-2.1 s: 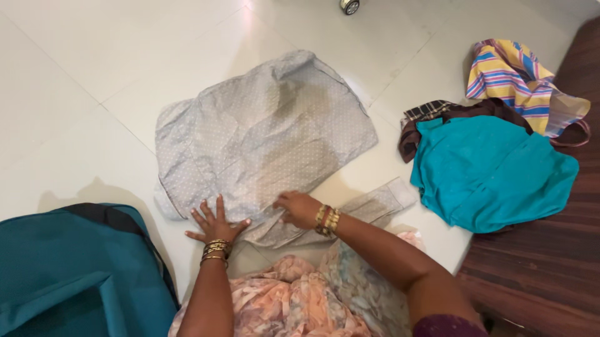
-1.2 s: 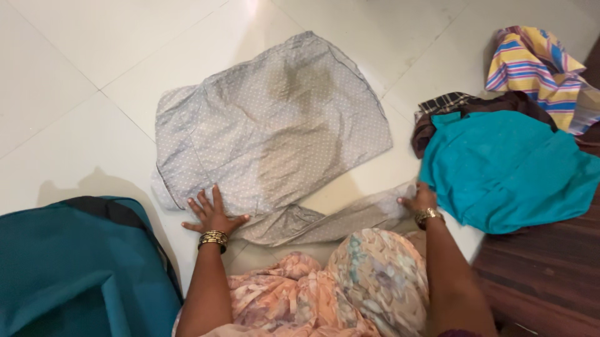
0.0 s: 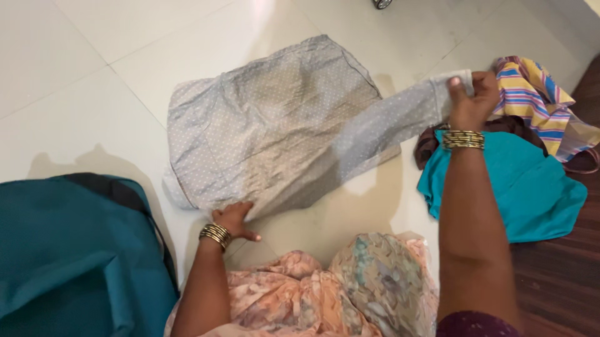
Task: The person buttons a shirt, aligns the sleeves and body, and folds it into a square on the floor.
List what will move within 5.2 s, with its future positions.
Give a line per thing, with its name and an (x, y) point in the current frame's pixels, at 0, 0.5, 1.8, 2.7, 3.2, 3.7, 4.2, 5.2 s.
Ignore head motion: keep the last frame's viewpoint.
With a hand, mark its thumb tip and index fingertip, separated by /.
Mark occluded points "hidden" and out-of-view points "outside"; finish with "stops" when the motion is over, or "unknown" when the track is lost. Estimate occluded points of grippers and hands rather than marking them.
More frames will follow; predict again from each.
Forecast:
grey polka-dot shirt: (277, 133) (274, 141) (279, 170) (286, 190) (293, 184) (293, 178) (283, 173) (279, 174)
left hand: (255, 236)/(251, 208) (241, 222)/(230, 224) (236, 180)/(236, 175) (235, 177)/(234, 177) (237, 182)/(231, 182) (229, 183)/(229, 188) (231, 184)/(228, 186) (211, 168)/(224, 165)
right hand: (455, 79)/(471, 77) (395, 105)/(408, 92) (272, 120)/(264, 97) (280, 62)/(287, 48) (336, 94)/(330, 87) (340, 84)/(358, 69) (284, 100)/(293, 88) (240, 78)/(246, 82)

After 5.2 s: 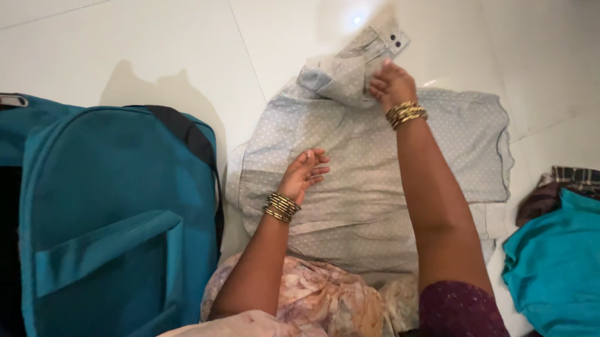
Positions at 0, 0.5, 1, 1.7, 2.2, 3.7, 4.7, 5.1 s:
grey polka-dot shirt: (367, 183) (374, 187) (371, 194) (381, 191) (384, 187) (374, 175) (385, 178) (384, 162)
left hand: (310, 153)/(322, 152) (316, 152)/(330, 154) (301, 153)/(329, 159) (297, 151)/(321, 153) (295, 149)/(318, 152) (328, 172)/(328, 163) (339, 185)/(334, 172) (341, 190)/(335, 167)
right hand: (385, 60)/(384, 63) (395, 24)/(400, 26) outside (441, 156)/(446, 150) (331, 134)/(334, 117) (517, 192)/(532, 190) (380, 123)/(396, 105) (337, 88)/(354, 67)

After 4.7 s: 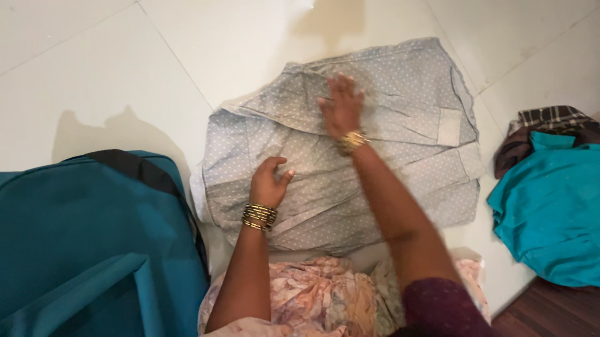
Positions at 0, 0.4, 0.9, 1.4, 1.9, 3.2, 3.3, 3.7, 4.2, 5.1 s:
grey polka-dot shirt: (339, 152) (331, 138) (333, 135) (337, 129) (336, 130) (326, 128) stops
left hand: (292, 173)/(284, 161) (296, 177)/(284, 156) (302, 200)/(288, 157) (299, 206)/(286, 156) (292, 189)/(286, 169) (272, 196)/(268, 191) (271, 195)/(266, 191) (270, 193)/(266, 193) (265, 194)/(258, 193) (289, 181)/(282, 178)
right hand: (318, 102)/(329, 79) (265, 81)/(277, 54) (402, 150)/(413, 129) (400, 167)/(412, 140) (387, 191)/(385, 185) (335, 217)/(339, 218) (335, 218)/(338, 219) (333, 221)/(333, 224) (330, 230)/(332, 234) (362, 203)/(382, 200)

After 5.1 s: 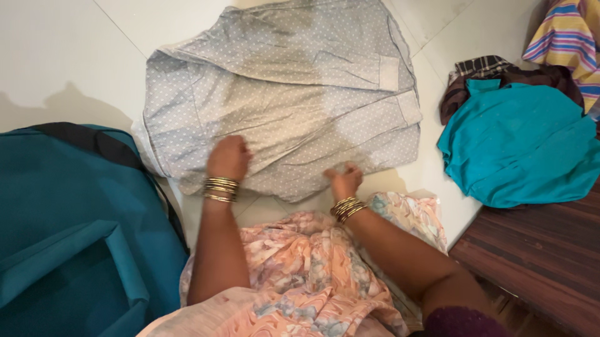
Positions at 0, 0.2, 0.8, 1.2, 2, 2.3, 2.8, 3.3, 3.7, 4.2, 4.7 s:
grey polka-dot shirt: (281, 103) (283, 101) (287, 104) (286, 103) (292, 98) (278, 107) (290, 101) (290, 100) (295, 101) (293, 96) (299, 89)
left hand: (251, 154)/(244, 153) (287, 174)/(288, 154) (280, 185)/(255, 132) (281, 186)/(256, 131) (278, 184)/(257, 127) (274, 184)/(258, 137) (250, 187)/(250, 177) (245, 198)/(246, 177) (246, 196)/(247, 189) (246, 167)/(236, 157) (227, 144)/(220, 149)
right hand: (326, 171)/(344, 166) (337, 149)/(347, 138) (292, 120)/(299, 93) (335, 98)/(354, 84) (236, 109)/(227, 81) (375, 125)/(383, 107) (410, 174)/(410, 154) (422, 166)/(421, 158) (431, 165)/(430, 156) (428, 102)/(435, 98) (421, 93)/(425, 92)

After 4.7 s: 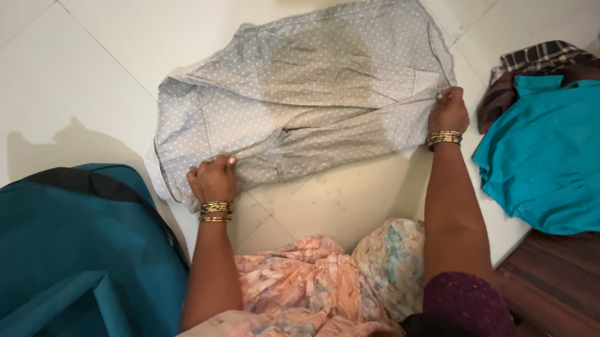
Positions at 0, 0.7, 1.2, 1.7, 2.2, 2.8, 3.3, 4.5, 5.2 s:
grey polka-dot shirt: (305, 101) (305, 106) (302, 115) (301, 141) (296, 160) (298, 167) (300, 166) (306, 161) (302, 159)
left hand: (233, 160)/(227, 165) (280, 172)/(274, 148) (280, 180)/(278, 152) (254, 143)/(253, 141) (241, 142)/(249, 142) (256, 151)/(255, 151) (254, 150)/(253, 151) (238, 141)/(238, 143) (238, 139)/(239, 142)
right hand: (442, 96)/(447, 95) (314, 174)/(304, 150) (380, 152)/(385, 125) (334, 102)/(333, 77) (288, 135)/(280, 129) (389, 108)/(377, 96) (464, 164)/(461, 158) (452, 113)/(461, 108) (436, 116)/(443, 108)

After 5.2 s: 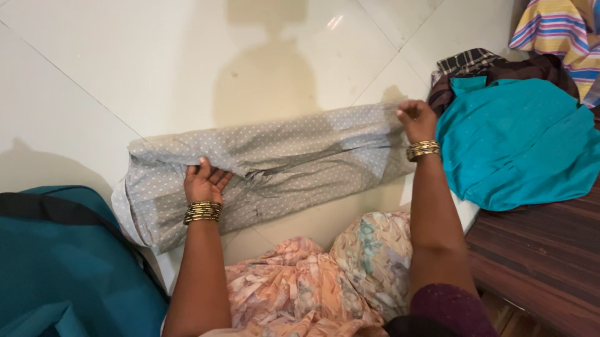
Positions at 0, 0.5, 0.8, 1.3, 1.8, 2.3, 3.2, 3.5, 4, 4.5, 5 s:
grey polka-dot shirt: (274, 170) (272, 168) (275, 166) (273, 169) (268, 162) (272, 158) (266, 154) (268, 158) (276, 154) stops
left hand: (206, 158)/(208, 160) (245, 164)/(238, 171) (258, 177)/(240, 173) (260, 219)/(252, 206) (242, 177)/(235, 173) (244, 173)/(236, 162) (245, 177)/(244, 155) (250, 179)/(236, 153) (247, 180)/(212, 150) (247, 181)/(218, 152) (167, 169)/(128, 163)
right hand: (396, 115)/(401, 107) (397, 140)/(402, 135) (392, 158)/(409, 141) (407, 172)/(408, 164) (387, 138)/(396, 135) (388, 123)/(395, 120) (312, 146)/(307, 124) (371, 122)/(386, 103) (244, 176)/(232, 145) (345, 116)/(363, 95) (265, 156)/(258, 125)

